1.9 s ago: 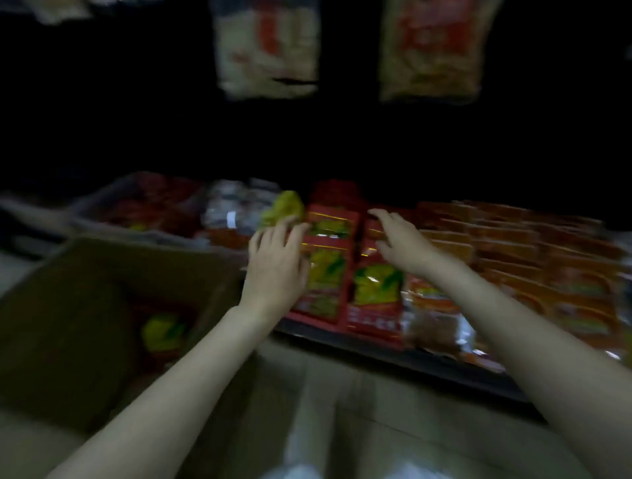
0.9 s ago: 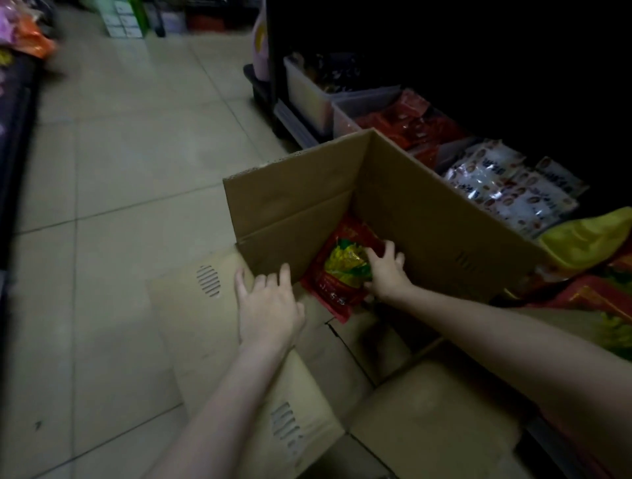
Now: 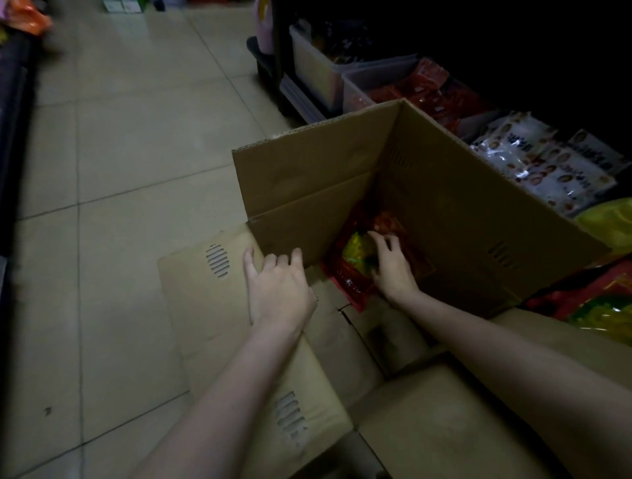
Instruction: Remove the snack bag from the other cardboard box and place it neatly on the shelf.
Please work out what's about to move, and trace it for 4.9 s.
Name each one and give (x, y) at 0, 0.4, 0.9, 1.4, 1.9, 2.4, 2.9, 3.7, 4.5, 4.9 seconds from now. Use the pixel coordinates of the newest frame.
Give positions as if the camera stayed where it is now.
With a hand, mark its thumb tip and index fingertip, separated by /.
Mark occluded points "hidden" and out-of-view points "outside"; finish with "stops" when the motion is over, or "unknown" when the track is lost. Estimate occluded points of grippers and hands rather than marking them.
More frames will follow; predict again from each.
red snack bag: (357, 259) (340, 327) (296, 240) (297, 238) (349, 255) hidden outside outside outside outside
orange snack bag: (400, 242) (400, 242) (339, 305) (333, 305) (477, 201) outside outside outside outside outside
left hand: (309, 274)/(297, 237) (323, 283)/(321, 259) (293, 248)/(293, 238) (296, 244)/(295, 234) (352, 202)/(351, 195) unknown
right hand: (371, 267)/(371, 229) (348, 278)/(337, 237) (370, 303)/(379, 266) (336, 294)/(355, 253) (551, 185)/(606, 93) outside outside outside outside outside

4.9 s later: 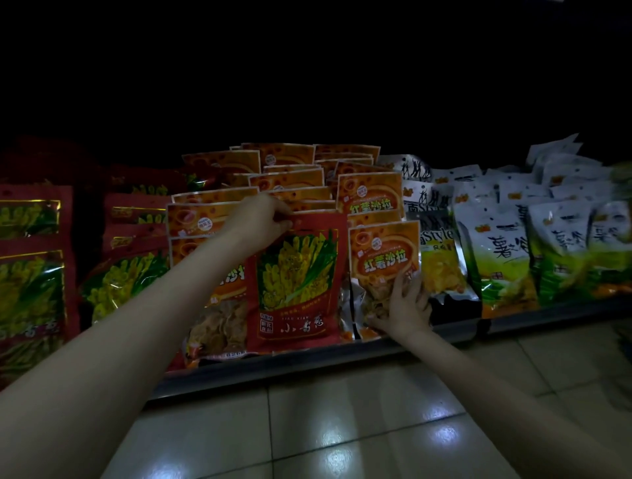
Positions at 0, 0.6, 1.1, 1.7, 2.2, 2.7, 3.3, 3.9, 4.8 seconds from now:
red snack bag: (297, 281) (262, 242) (139, 288) (43, 294) outside (7, 315) outside stops
red snack bag: (32, 214) (32, 214) (32, 214) (32, 214) (32, 214) (32, 214) (6, 200) (6, 215) (14, 235)
left hand: (290, 216)/(292, 207) (147, 213)/(151, 209) (39, 349)/(18, 278) outside (20, 372)/outside outside (14, 248)/outside (20, 260)/(18, 212) outside
right hand: (365, 314)/(402, 268) (271, 228)/(284, 210) (156, 261)/(177, 206) (60, 269)/(69, 240) (8, 374)/outside (35, 350)/(18, 297) (33, 203)/(35, 170) (12, 229)/outside outside

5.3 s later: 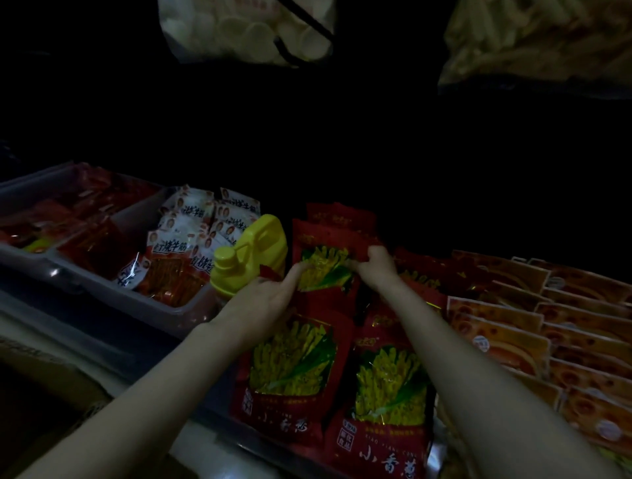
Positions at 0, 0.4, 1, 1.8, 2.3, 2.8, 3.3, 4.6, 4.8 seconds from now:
red snack bag: (291, 367) (291, 367) (291, 367) (301, 369) (299, 387) (300, 349) (307, 363) (312, 347) (312, 347)
red snack bag: (329, 262) (352, 272) (337, 276) hidden hidden hidden hidden hidden hidden
bunch of red snack bags: (341, 217) (341, 217) (341, 217) (327, 224) (331, 233) (331, 233) (331, 233) (342, 228) (344, 226)
left hand: (303, 295)/(317, 257) (300, 308)/(309, 284) (308, 291)/(322, 280) (311, 328)/(284, 288) (288, 361)/(275, 315) (281, 336)/(274, 288) (266, 395)/(258, 331) (324, 218)/(329, 214) (330, 223)/(333, 220)
right hand: (344, 259)/(348, 260) (337, 288)/(348, 315) (352, 264)/(346, 234) (346, 243)/(344, 233) (303, 404)/(305, 325) (284, 411)/(300, 323) (297, 438)/(306, 346) (364, 236)/(362, 223) (381, 244)/(378, 229)

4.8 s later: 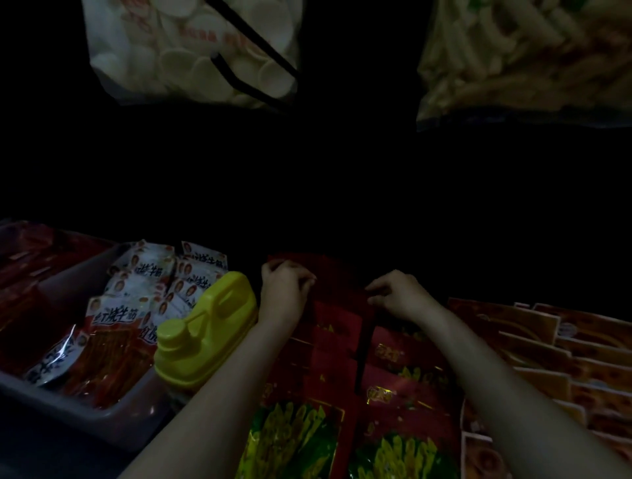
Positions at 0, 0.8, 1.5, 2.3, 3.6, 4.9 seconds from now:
left hand: (307, 275)/(311, 272) (322, 280)/(321, 254) (295, 276)/(262, 247) (294, 274)/(275, 266) (282, 279)/(266, 265) (268, 284)/(267, 266)
right hand: (368, 297)/(362, 278) (353, 271)/(346, 262) (349, 283)/(336, 272) (376, 275)/(370, 266) (348, 271)/(343, 251) (342, 291)/(354, 272)

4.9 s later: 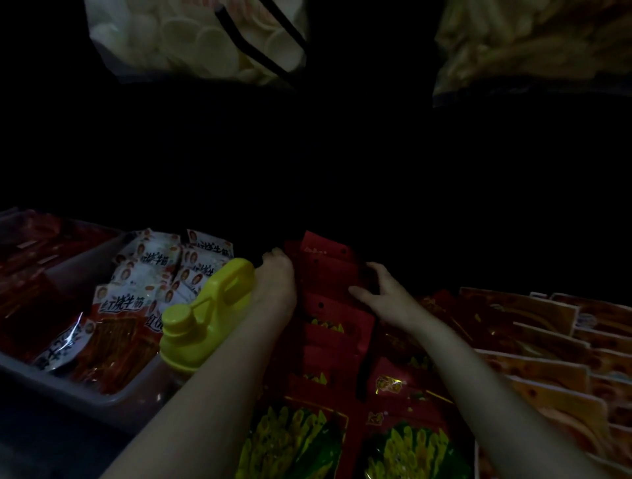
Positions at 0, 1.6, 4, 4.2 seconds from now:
red snack bag: (413, 454) (413, 454) (437, 462) (492, 383)
left hand: (274, 272)/(274, 254) (284, 340)/(282, 325) outside/(417, 436) outside/(394, 390)
right hand: (351, 279)/(363, 260) (369, 329)/(370, 307) (469, 400)/(474, 389) (547, 353)/(561, 329)

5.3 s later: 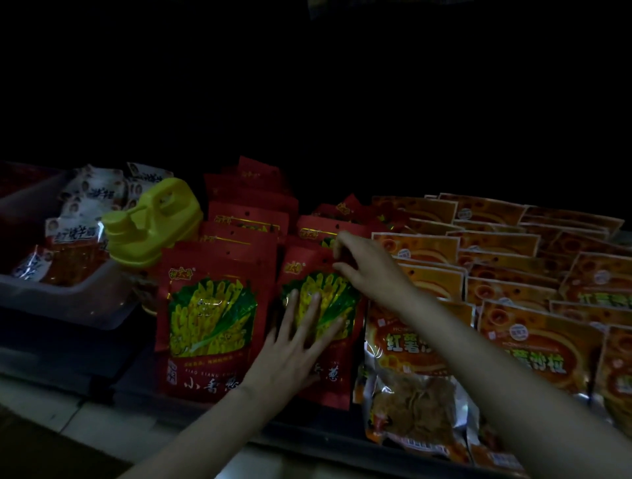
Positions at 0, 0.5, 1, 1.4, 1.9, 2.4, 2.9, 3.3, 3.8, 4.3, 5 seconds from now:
red snack bag: (319, 321) (320, 320) (321, 319) (327, 319) (321, 302) stops
red snack bag: (354, 211) (354, 211) (354, 211) (354, 211) (348, 204) (342, 196) (336, 204) (335, 218) (338, 215) (331, 217) (335, 207)
right hand: (330, 260)/(334, 254) (332, 241)/(331, 232) (367, 228)/(370, 194) (387, 237)/(391, 209) (364, 212)/(362, 208) (359, 178)/(337, 174) (366, 195)/(338, 183) (360, 202)/(334, 198) (370, 203)/(361, 206) (385, 210)/(379, 194) (348, 192)/(344, 180)

